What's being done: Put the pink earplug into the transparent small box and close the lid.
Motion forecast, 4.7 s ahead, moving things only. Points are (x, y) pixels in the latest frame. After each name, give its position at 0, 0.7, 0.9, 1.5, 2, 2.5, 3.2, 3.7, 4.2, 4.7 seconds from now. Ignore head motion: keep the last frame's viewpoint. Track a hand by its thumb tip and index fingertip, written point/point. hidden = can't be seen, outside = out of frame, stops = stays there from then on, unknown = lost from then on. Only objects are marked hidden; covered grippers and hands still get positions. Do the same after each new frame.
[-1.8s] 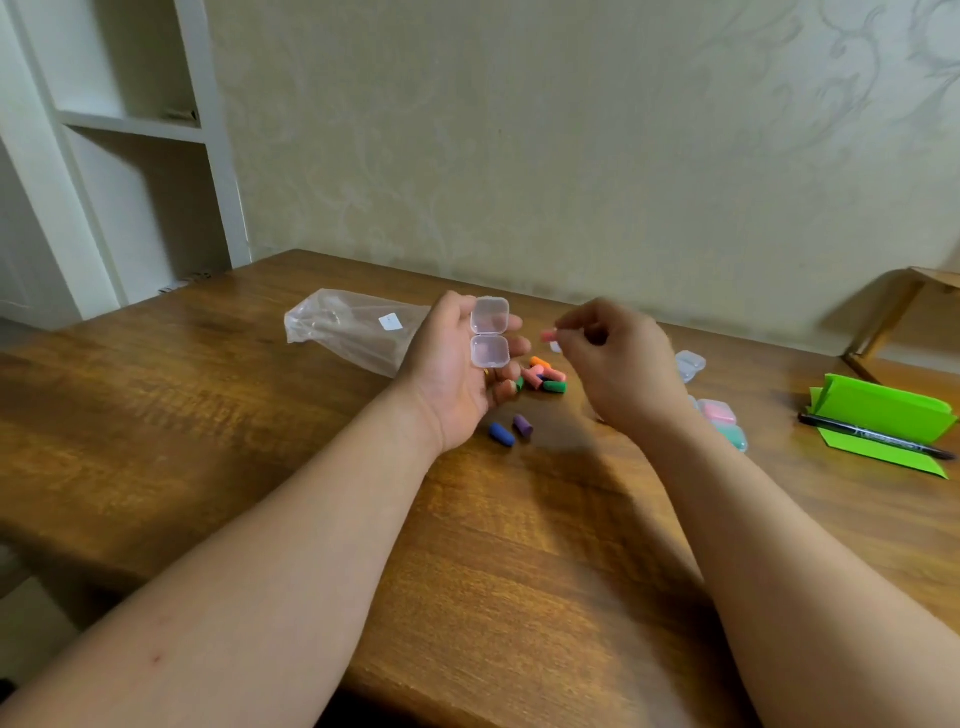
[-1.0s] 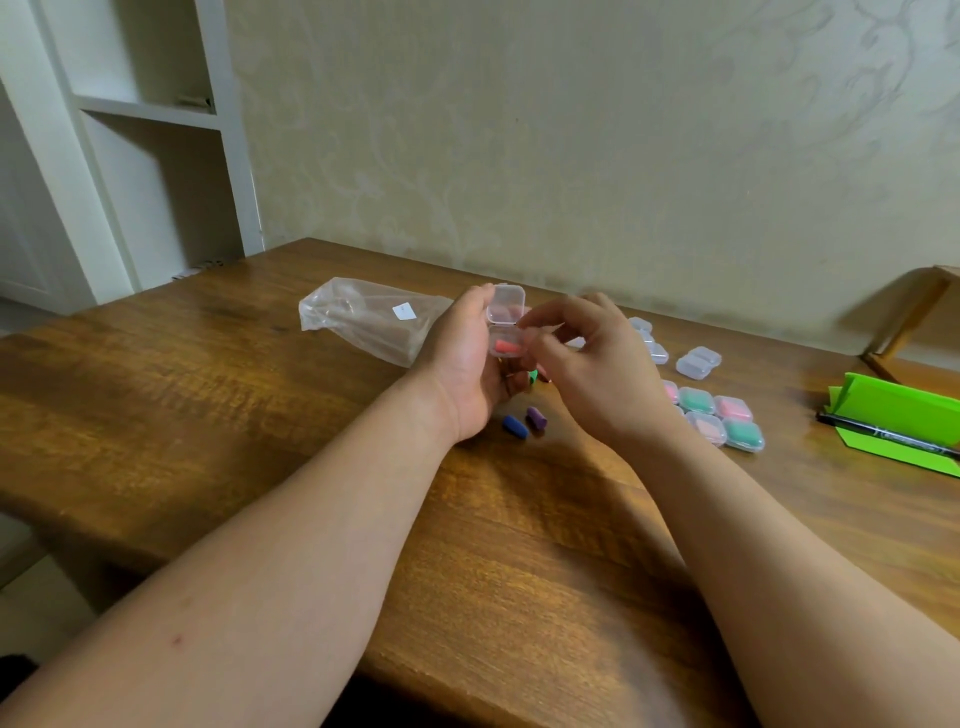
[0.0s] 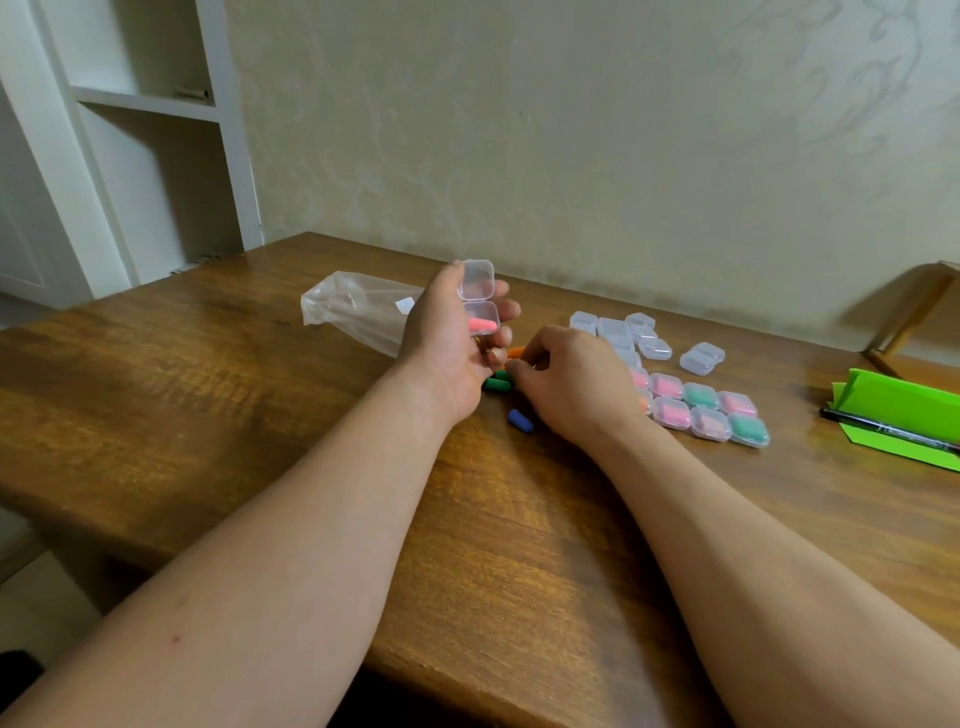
small transparent hinged box: (480, 308) (531, 338) (528, 334) (527, 334) (535, 337) (535, 333) (551, 344) (672, 391) (640, 428) (638, 425)
pink foam earplug: (482, 324) (532, 354) (528, 349) (522, 352) (533, 354) hidden hidden hidden hidden (638, 428)
pink foam earplug: (542, 342) (590, 305) (535, 309) (523, 339) (533, 345) hidden hidden hidden hidden (638, 420)
small transparent hinged box: (696, 363) (696, 363) (696, 363) (696, 363) (696, 363) (696, 363) (696, 363) (696, 363) (696, 363) (688, 346)
left hand: (467, 271)/(508, 293) (518, 294)/(560, 329) (514, 292)/(559, 317) (514, 291)/(561, 320) (517, 274)/(574, 323) (537, 330)/(563, 325) (564, 333)/(585, 326) (558, 316)/(571, 306) (545, 308)/(563, 314) (550, 289)/(564, 284)
right hand: (515, 357)/(528, 364) (590, 296)/(602, 305) (552, 312)/(554, 315) (531, 334)/(536, 328) (581, 278)/(547, 299) (527, 345)/(544, 306) (547, 354)/(545, 323) (658, 397)/(661, 369) (623, 428)/(620, 410) (687, 359)/(682, 351)

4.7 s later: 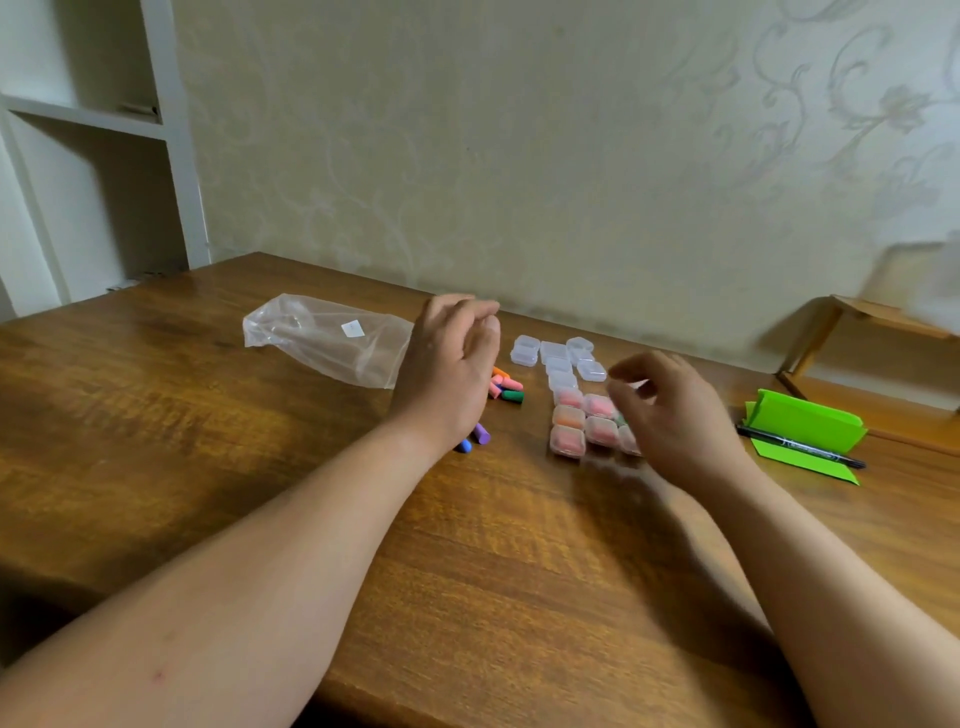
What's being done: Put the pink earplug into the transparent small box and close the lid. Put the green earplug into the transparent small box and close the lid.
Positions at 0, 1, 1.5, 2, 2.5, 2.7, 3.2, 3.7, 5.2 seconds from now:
small transparent hinged box: (618, 369) (599, 334) (552, 367) (552, 376) (549, 373) (546, 375) (548, 381) (446, 334) (455, 342)
left hand: (486, 316)/(501, 310) (517, 341)/(513, 314) (557, 377)/(560, 353) (554, 379)/(562, 348) (547, 370)/(566, 358) (540, 369)/(562, 362) (525, 404)/(554, 382) (442, 298)/(480, 324) (448, 308)/(480, 325)
right hand: (614, 381)/(609, 374) (613, 354)/(589, 315) (578, 345)/(563, 342) (560, 365)/(562, 368) (559, 361)/(561, 365) (560, 367)/(560, 367) (586, 352)/(572, 353) (531, 299)/(516, 304) (518, 357)/(515, 357)

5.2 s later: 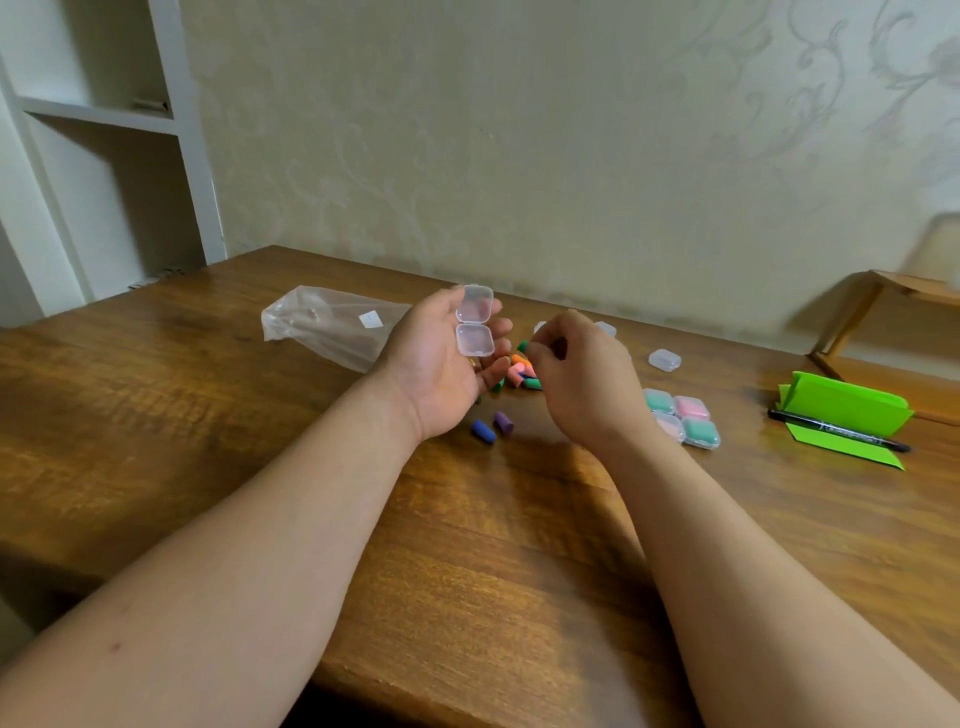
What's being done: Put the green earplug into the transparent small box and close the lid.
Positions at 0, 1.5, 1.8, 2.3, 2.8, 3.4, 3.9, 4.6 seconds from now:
small transparent hinged box: (475, 330) (447, 315) (448, 315) (473, 329) (493, 342) (492, 345) (486, 350) (496, 350)
green foam earplug: hidden (450, 329) (450, 331) (474, 345) (489, 359) (489, 361) (486, 359) (496, 357)
green foam earplug: hidden (468, 391) (464, 390) (536, 329) (489, 343) (490, 351) (485, 354) (495, 352)
left hand: (467, 295)/(501, 312) (433, 282)/(474, 294) (442, 282)/(476, 295) (458, 294)/(501, 311) (479, 304)/(521, 322) (478, 305)/(520, 326) (465, 289)/(522, 330) (501, 342)/(506, 331)
right hand: (541, 344)/(538, 344) (524, 357)/(508, 351) (477, 379)/(473, 371) (554, 331)/(548, 329) (510, 342)/(499, 335) (514, 328)/(504, 321) (511, 313)/(495, 334) (497, 372)/(515, 305)

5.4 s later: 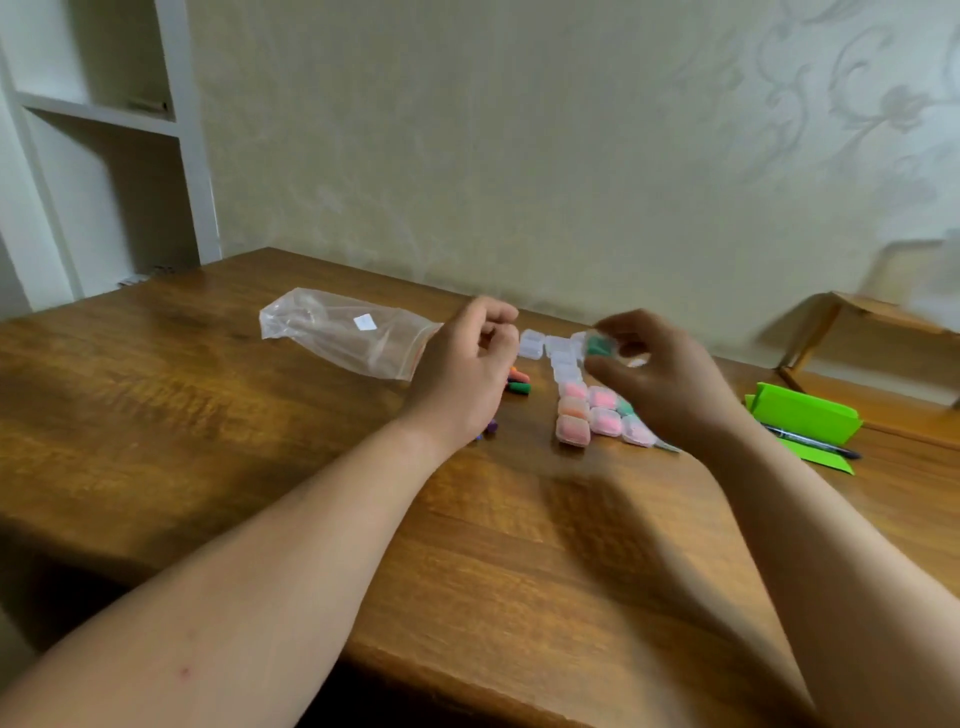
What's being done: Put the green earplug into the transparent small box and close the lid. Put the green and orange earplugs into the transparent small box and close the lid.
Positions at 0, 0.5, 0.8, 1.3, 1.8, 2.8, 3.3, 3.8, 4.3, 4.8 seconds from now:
small transparent hinged box: (598, 347) (619, 431) (610, 442) stops
green foam earplug: (598, 350) (617, 435) (606, 446) stops
green foam earplug: (598, 342) (617, 427) (607, 438) stops
small transparent hinged box: (641, 369) (641, 369) (641, 369) (641, 369) (641, 369) (641, 365) (568, 330) (543, 368) (534, 372) (531, 378)
left hand: (504, 325)/(516, 315) (504, 341)/(516, 354) (503, 341)/(515, 354) (504, 336)/(513, 351) (517, 305)/(533, 351) (536, 320)/(548, 297) (570, 340)/(567, 307) (556, 378)/(544, 350) (537, 371)/(543, 351) (537, 376)/(545, 364)
right hand: (588, 360)/(597, 328) (604, 445)/(613, 413) (598, 450)/(600, 409) (605, 427)/(616, 412) (650, 384)/(632, 384) (628, 376)/(632, 359) (574, 294)/(565, 316) (547, 357)/(540, 355) (541, 360)/(541, 368) (536, 369)/(543, 380)

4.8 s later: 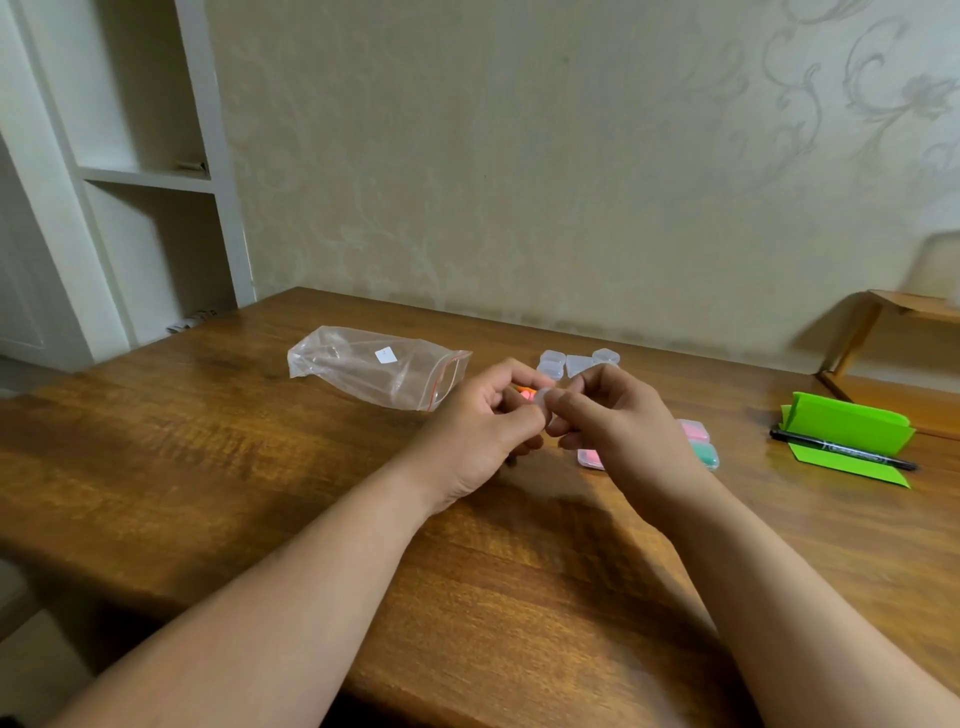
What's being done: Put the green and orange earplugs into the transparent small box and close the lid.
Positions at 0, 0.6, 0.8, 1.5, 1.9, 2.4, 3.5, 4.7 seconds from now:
small transparent hinged box: (545, 405) (538, 402) (547, 426) (429, 363) (432, 365) (444, 368) (470, 379) (432, 364)
green foam earplug: hidden hidden hidden hidden hidden hidden (465, 399) (432, 381)
left hand: (551, 402)/(559, 390) (521, 409)/(535, 391) (546, 455)/(567, 415) (412, 333)/(456, 340) (413, 334)/(456, 343) (426, 337)/(469, 349) (449, 346)/(496, 360) (410, 333)/(455, 345)
right hand: (551, 395)/(558, 405) (576, 397)/(567, 388) (571, 381)/(559, 380) (547, 360)/(536, 361) (514, 397)/(508, 391) (515, 401)/(512, 401) (483, 395)/(469, 390) (493, 405)/(483, 395)

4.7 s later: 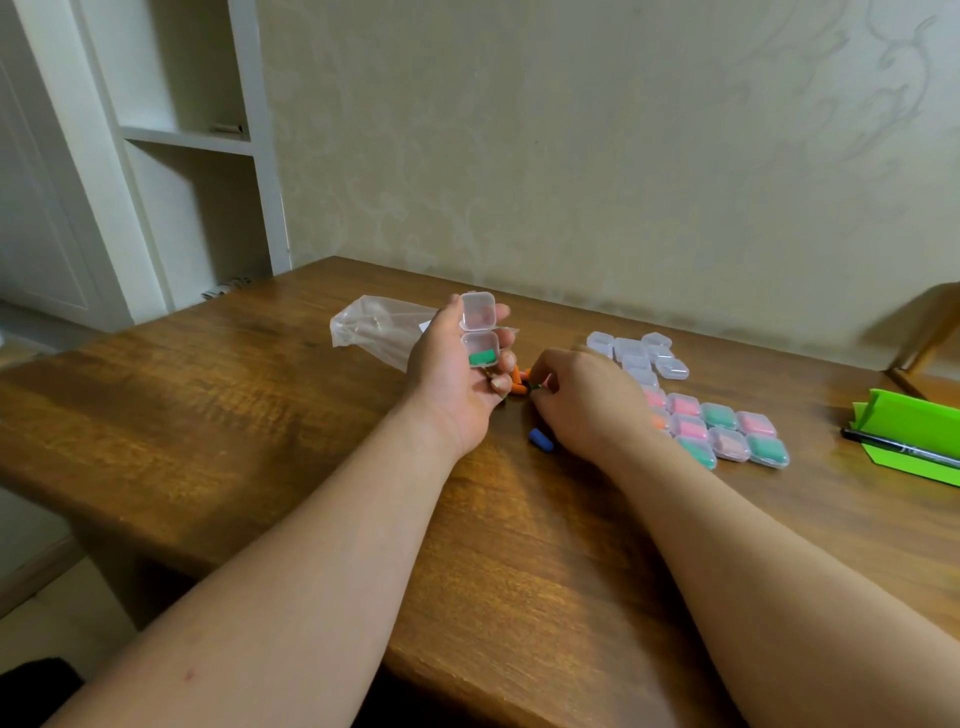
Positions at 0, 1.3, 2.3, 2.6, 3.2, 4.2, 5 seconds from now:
small transparent hinged box: (482, 339) (485, 343) (539, 366) (544, 369) (542, 367) (550, 378) (558, 381)
green foam earplug: (483, 357) (486, 361) (538, 383) (543, 385) (541, 384) (548, 385) (640, 374)
green foam earplug: hidden (530, 385) (595, 347) (548, 366) (541, 375) (550, 379) (643, 366)
left hand: (463, 305)/(509, 320) (466, 308)/(513, 325) (527, 330)/(564, 352) (533, 336)/(583, 349) (540, 335)/(580, 348) (558, 365)/(587, 360) (564, 366)/(584, 362)
right hand: (543, 385)/(532, 375) (547, 380)/(542, 373) (611, 352)/(602, 341) (569, 368)/(557, 357) (581, 343)/(565, 341) (555, 391)/(564, 352) (553, 394)/(550, 353)

